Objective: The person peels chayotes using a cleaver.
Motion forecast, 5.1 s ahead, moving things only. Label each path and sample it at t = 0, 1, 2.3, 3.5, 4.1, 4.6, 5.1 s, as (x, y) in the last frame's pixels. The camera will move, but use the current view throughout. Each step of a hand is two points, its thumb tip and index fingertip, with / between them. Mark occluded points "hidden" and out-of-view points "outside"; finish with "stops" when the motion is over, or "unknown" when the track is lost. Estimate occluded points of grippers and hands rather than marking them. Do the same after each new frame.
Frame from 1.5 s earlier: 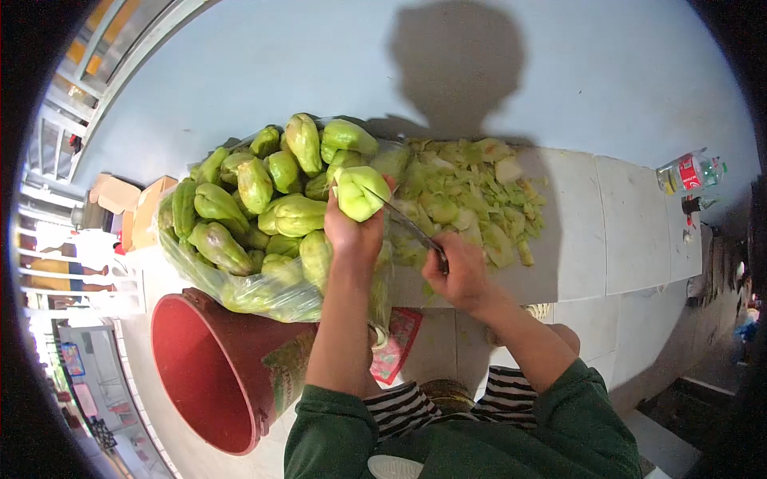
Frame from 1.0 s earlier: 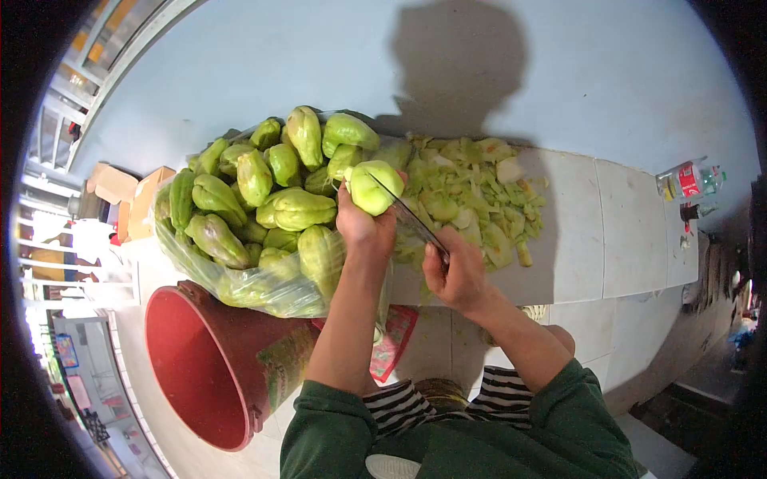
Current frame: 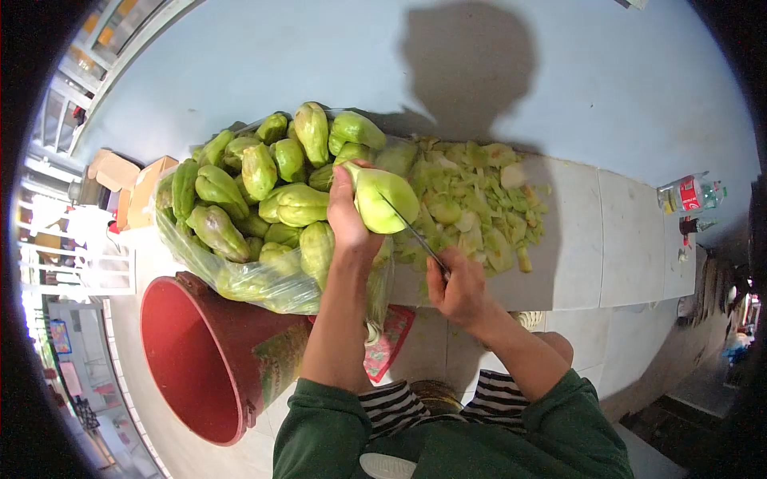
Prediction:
peeled pale green chayote: (386, 200) (400, 202) (412, 205) (418, 210) (424, 214) (408, 215) (417, 217)
dark patterned cleaver: (418, 238) (431, 233) (435, 218) (423, 220) (429, 216) (415, 219) (421, 216)
left hand: (337, 166)/(366, 164) (351, 171)/(377, 172) (364, 175)/(388, 176) (377, 178)/(403, 181) (373, 175)/(404, 179) (357, 171)/(391, 171) (366, 174)/(399, 175)
right hand: (428, 266)/(436, 255) (433, 259)/(442, 253) (438, 251)/(447, 248) (432, 253)/(443, 250) (434, 252)/(444, 244) (424, 261)/(435, 243) (427, 257)/(435, 238)

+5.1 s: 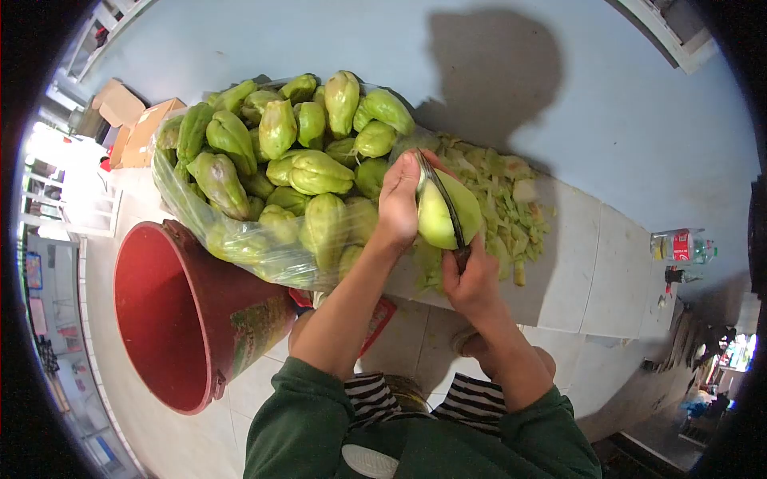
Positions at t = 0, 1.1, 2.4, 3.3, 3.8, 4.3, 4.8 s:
peeled pale green chayote: (446, 208) (453, 212) (450, 211) (404, 193) (388, 172) (402, 176) (409, 171)
dark patterned cleaver: (447, 208) (454, 210) (456, 207) (481, 192) (449, 213) (465, 219) (439, 214)
left hand: (406, 153)/(436, 163) (422, 156)/(445, 171) (424, 158)/(447, 168) (378, 163)/(403, 157) (367, 154)/(400, 137) (381, 149)/(417, 141) (398, 157)/(411, 155)
right hand: (445, 250)/(456, 233) (449, 253)/(461, 235) (451, 251)/(459, 243) (480, 218)/(480, 231) (468, 229)/(466, 226) (477, 227)/(473, 238) (461, 250)/(465, 241)

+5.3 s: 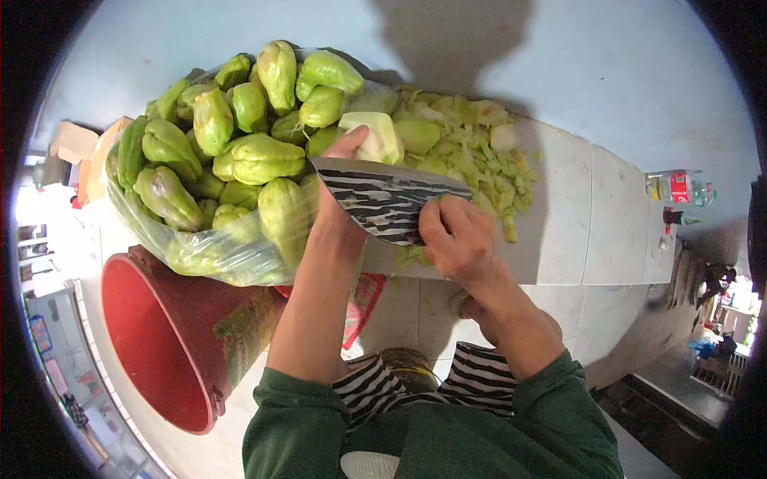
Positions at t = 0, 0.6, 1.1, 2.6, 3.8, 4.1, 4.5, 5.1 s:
peeled pale green chayote: (373, 139) (368, 133) (366, 144) (366, 143) (368, 141) (368, 139) (354, 134) (375, 144)
dark patterned cleaver: (389, 201) (399, 189) (442, 146) (410, 180) (436, 178) (435, 176) (441, 178) (441, 173)
left hand: (355, 129)/(384, 133) (357, 130)/(372, 128) (344, 120)/(365, 117) (342, 137)/(354, 127) (324, 113)/(366, 100) (334, 117)/(362, 99) (320, 113)/(356, 100) (343, 119)/(368, 109)
right hand: (424, 229)/(425, 217) (430, 212)/(430, 203) (445, 168)/(456, 171) (428, 205)/(428, 196) (452, 178)/(453, 203) (449, 176)/(450, 203) (457, 181)/(461, 208) (456, 173)/(459, 201)

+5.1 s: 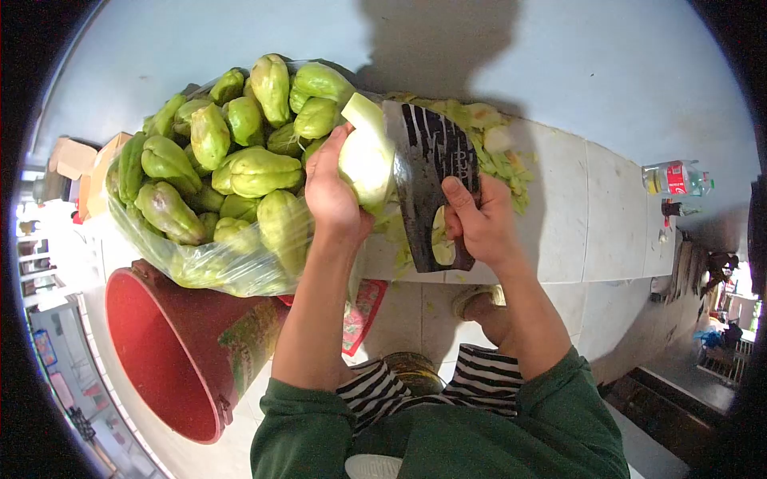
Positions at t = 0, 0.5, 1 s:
peeled pale green chayote: (367, 154) (383, 163) (390, 171)
left hand: (335, 131)/(359, 120) (354, 136)/(385, 128) (365, 136)/(378, 134)

